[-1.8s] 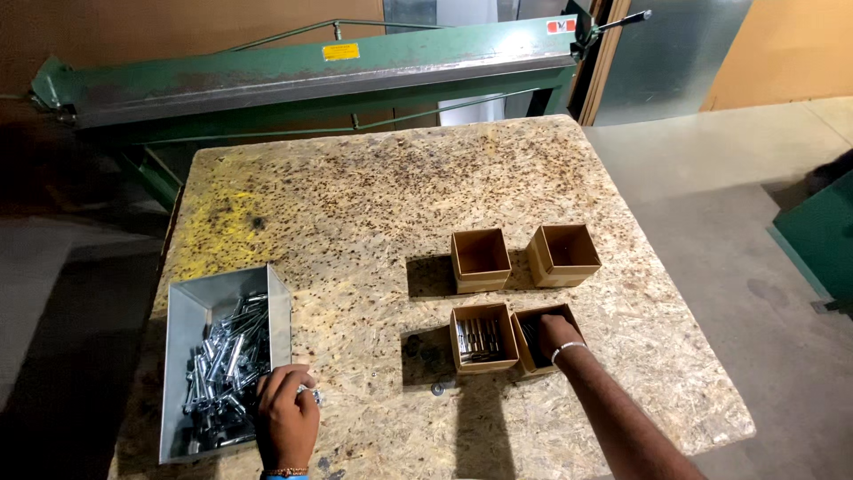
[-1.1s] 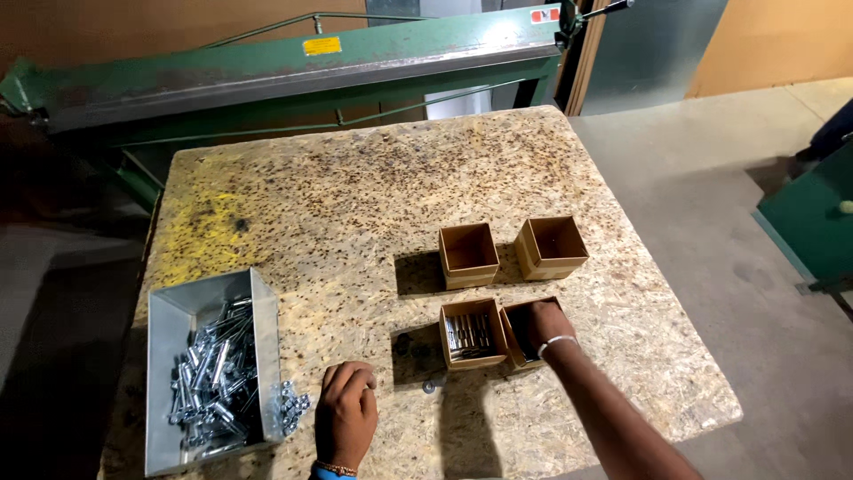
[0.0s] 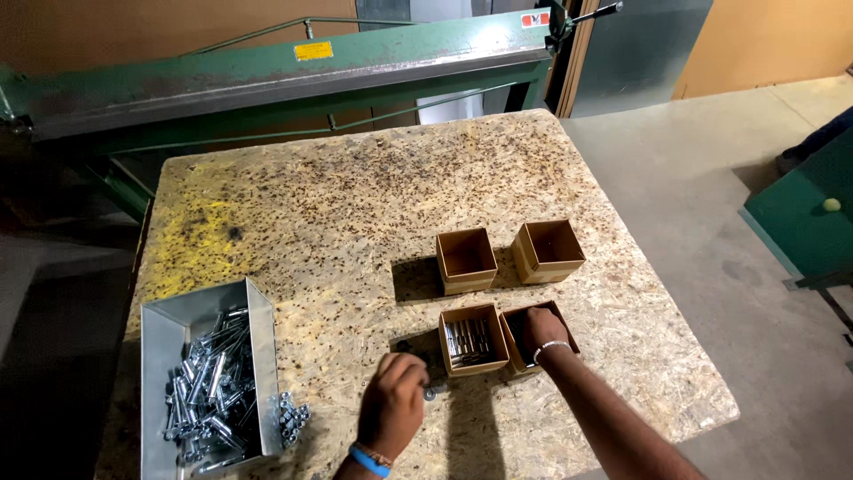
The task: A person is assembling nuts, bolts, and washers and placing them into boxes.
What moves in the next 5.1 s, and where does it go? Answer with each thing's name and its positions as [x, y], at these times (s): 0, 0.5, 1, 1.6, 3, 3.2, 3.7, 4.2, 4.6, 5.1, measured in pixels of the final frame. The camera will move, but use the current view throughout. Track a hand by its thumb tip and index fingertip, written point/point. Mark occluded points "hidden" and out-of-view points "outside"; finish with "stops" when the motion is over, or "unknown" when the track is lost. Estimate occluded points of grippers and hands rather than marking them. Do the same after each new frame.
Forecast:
steel bolt: hidden hidden hidden [574, 336] [452, 421] [466, 412] [484, 407] [447, 399] [421, 393] [425, 401]
shiny metal sleeve: hidden hidden hidden hidden [434, 422] [473, 412] [490, 410] [452, 401] [426, 395] [431, 402]
steel washer: hidden hidden hidden hidden hidden hidden hidden [433, 392] [416, 390] [416, 398]
left hand: [415, 378]/[426, 379] [427, 380]/[440, 379] [454, 365]/[465, 353] [466, 351]/[486, 350] [458, 436]/[448, 372] [415, 385]/[411, 390] [430, 393]/[420, 382] [425, 395]/[430, 387] [361, 420]/[350, 402] [295, 426]/[304, 425]
right hand: [536, 326]/[531, 327] [533, 333]/[516, 331] [542, 319]/[541, 322] [580, 338]/[556, 332] [447, 402]/[436, 412] [472, 404]/[475, 409] [483, 401]/[488, 404] [448, 395]/[453, 401] [423, 388]/[431, 405] [424, 393]/[433, 411]

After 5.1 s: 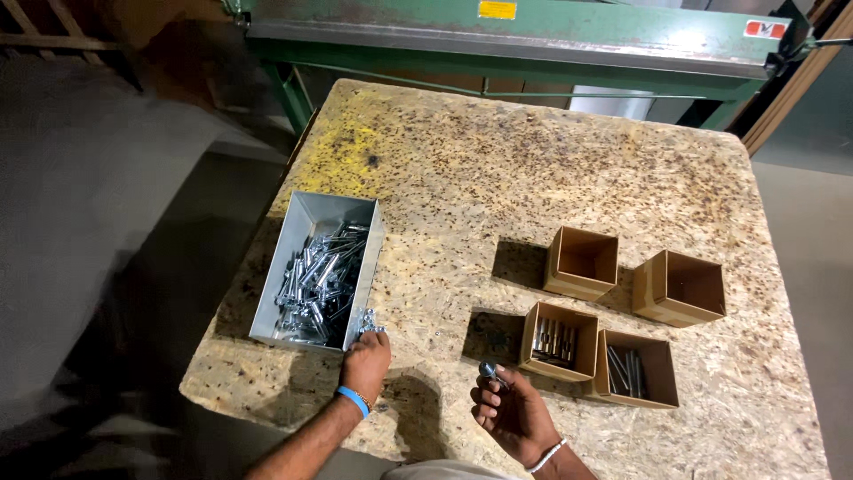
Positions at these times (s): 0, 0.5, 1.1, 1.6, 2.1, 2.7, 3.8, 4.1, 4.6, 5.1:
steel washer: [486, 369] [485, 367] [485, 367] [480, 365] [480, 367] [465, 373] hidden hidden hidden hidden
left hand: [368, 343]/[375, 346] [476, 363]/[479, 354] [479, 372]/[488, 365] [476, 366]/[477, 363] [474, 360]/[464, 367] [461, 368]/[456, 373] [354, 285]/[350, 288] [419, 320]/[413, 324] [419, 323]/[414, 328] [453, 344]/[446, 338]
right hand: [496, 368]/[499, 389] [500, 367]/[507, 373] [504, 373]/[510, 379] [497, 373]/[504, 379] [495, 373]/[501, 378] [481, 371]/[484, 380] [703, 350]/[706, 353] [637, 363]/[630, 364] [612, 373]/[606, 372] [613, 367]/[621, 367]

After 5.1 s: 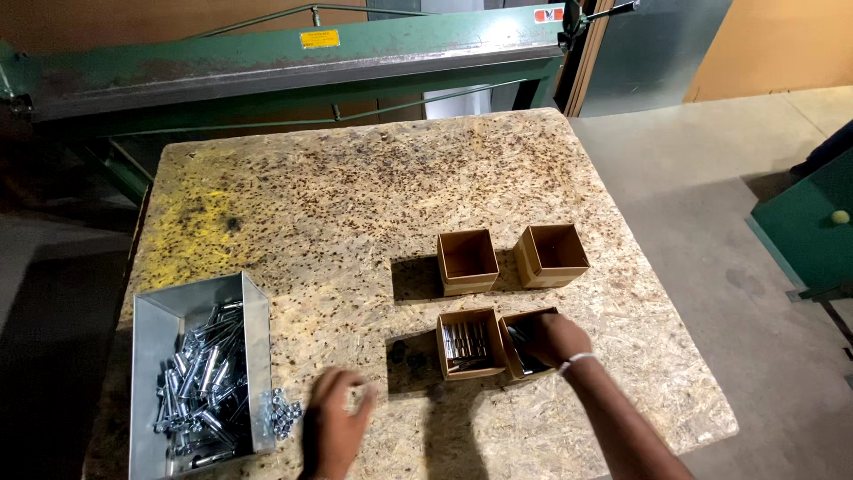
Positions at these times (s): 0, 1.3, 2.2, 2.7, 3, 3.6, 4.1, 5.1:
steel bolt: hidden [556, 340] [457, 380] [451, 396] [444, 402] [495, 403] [489, 403] [418, 407]
shiny metal sleeve: hidden hidden [408, 393] [406, 410] [409, 413] [501, 405] [495, 409] [424, 411]
steel washer: hidden hidden hidden hidden hidden hidden [425, 383] [409, 403]
left hand: [374, 390]/[365, 386] [462, 334]/[466, 342] [393, 373]/[396, 380] [417, 415]/[416, 376] [424, 418]/[428, 399] [427, 390]/[423, 386] [436, 386]/[434, 382] [366, 427]/[361, 405]
right hand: [526, 343]/[532, 340] [568, 347]/[552, 347] [467, 387]/[463, 384] [453, 396]/[456, 402] [453, 400]/[455, 407] [491, 390]/[497, 397] [483, 395]/[497, 408] [418, 401]/[426, 413]

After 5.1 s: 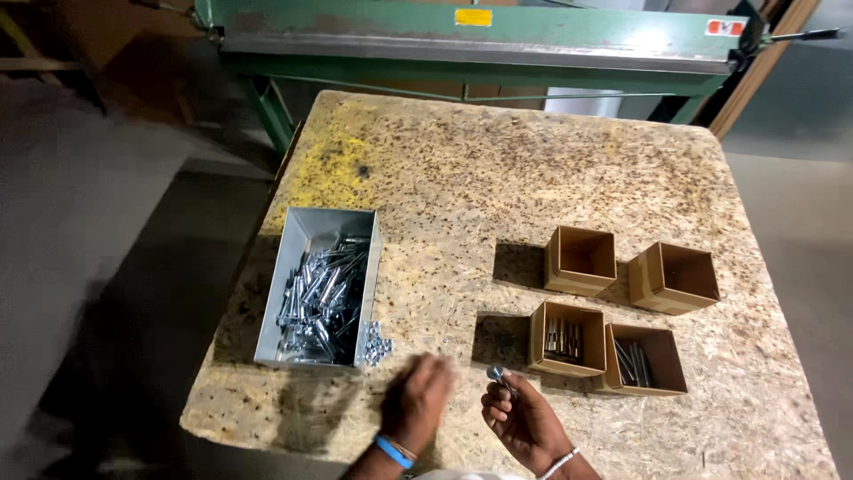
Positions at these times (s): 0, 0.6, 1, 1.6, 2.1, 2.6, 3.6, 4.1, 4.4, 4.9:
steel bolt: [503, 380] [519, 399] [515, 385] [543, 386] [539, 373] [534, 371] [336, 294] hidden hidden hidden
shiny metal sleeve: [508, 385] [524, 406] [522, 389] [554, 390] [551, 377] [545, 374] [336, 294] hidden hidden hidden
steel washer: [494, 373] [513, 387] [510, 383] [523, 380] [520, 369] [515, 365] [328, 306] hidden hidden hidden
steel hex nut: hidden hidden [497, 380] [525, 381] [528, 370] [519, 365] [326, 309] hidden hidden hidden
left hand: [449, 381]/[452, 359] [386, 352]/[393, 354] [499, 389]/[502, 374] [532, 387]/[523, 381] [532, 385]/[535, 370] [499, 367]/[513, 357] [337, 302]/[330, 303] [376, 327]/[375, 329] [408, 336]/[407, 340] [526, 349]/[524, 339]
right hand: [504, 374]/[509, 388] [521, 389]/[522, 402] [522, 383]/[521, 393] [538, 380]/[536, 384] [533, 370]/[535, 374] [526, 365]/[530, 372] [593, 340]/[588, 328] [645, 349]/[641, 362] [617, 361]/[611, 361] [617, 359]/[608, 359]

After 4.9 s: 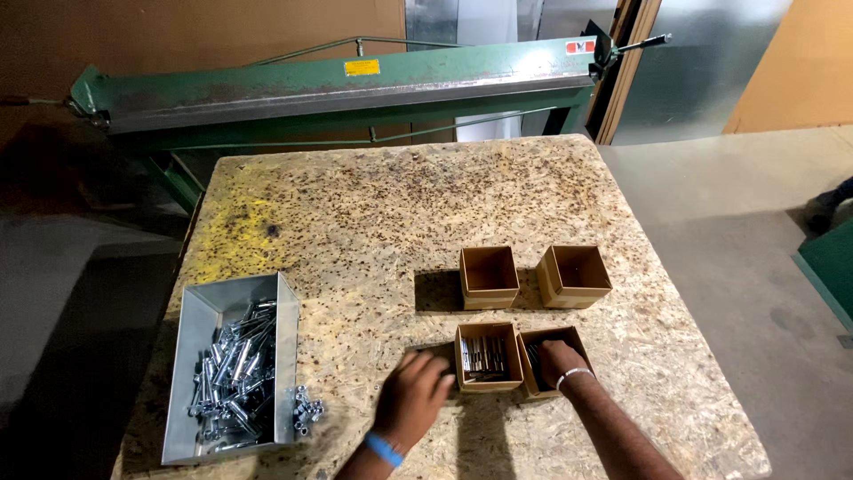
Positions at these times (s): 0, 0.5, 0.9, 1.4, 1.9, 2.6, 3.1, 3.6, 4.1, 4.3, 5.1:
steel bolt: hidden hidden hidden hidden hidden [553, 352] [483, 376] [451, 420] [466, 435] [470, 443] [442, 408]
shiny metal sleeve: hidden hidden hidden hidden [460, 364] [429, 383] [409, 393] [415, 435] [470, 437] [474, 446] [446, 413]
left hand: [448, 376]/[446, 367] [483, 360]/[481, 367] [487, 355]/[486, 362] [491, 349]/[494, 354] [464, 368]/[457, 364] [436, 387]/[430, 384] [425, 396]/[422, 383] [433, 439]/[430, 425] [410, 384]/[408, 389] [412, 362]/[412, 347] [425, 408]/[429, 397]
right hand: [550, 360]/[543, 362] [545, 354]/[544, 357] [545, 353]/[544, 355] [544, 357]/[544, 359] [552, 354]/[548, 355] [551, 352]/[553, 344] [499, 379]/[488, 378] [461, 407]/[442, 408] [469, 427]/[473, 430] [473, 434]/[473, 438] [444, 405]/[440, 407]

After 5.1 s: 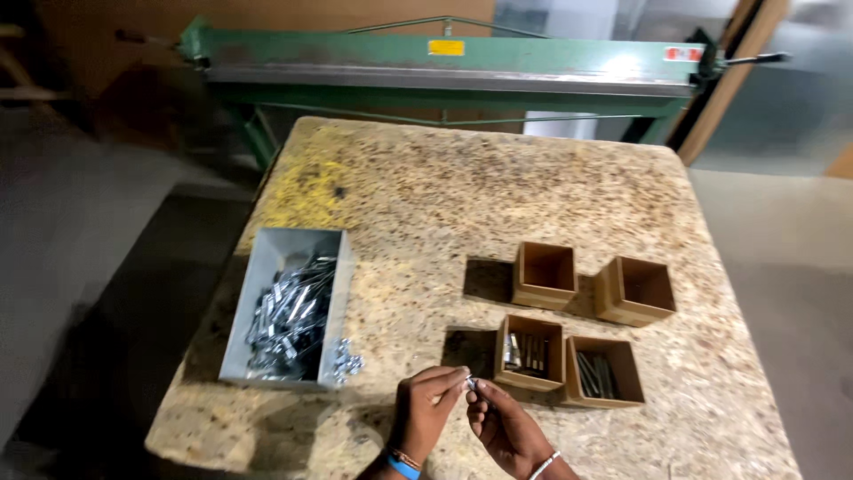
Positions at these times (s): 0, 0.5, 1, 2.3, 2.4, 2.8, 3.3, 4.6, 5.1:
steel washer: [468, 381] [473, 377] [475, 384] [461, 393] [461, 394] [459, 392] [451, 394] hidden hidden
steel hex nut: hidden hidden [403, 376] [454, 396] [456, 398] [454, 393] [446, 395] hidden hidden
left hand: [464, 381]/[470, 372] [354, 386]/[360, 360] [409, 381]/[398, 386] [456, 397]/[456, 393] [438, 410]/[469, 386] [454, 390]/[448, 396] [448, 390]/[436, 398] [304, 334]/[298, 329] [366, 360]/[367, 357]
right hand: [478, 385]/[475, 386] [481, 379]/[480, 384] [486, 386]/[483, 389] [474, 394]/[473, 398] [475, 394]/[474, 395] [470, 392]/[469, 395] [462, 396]/[464, 399] [630, 355]/[628, 343] [587, 368]/[580, 369]

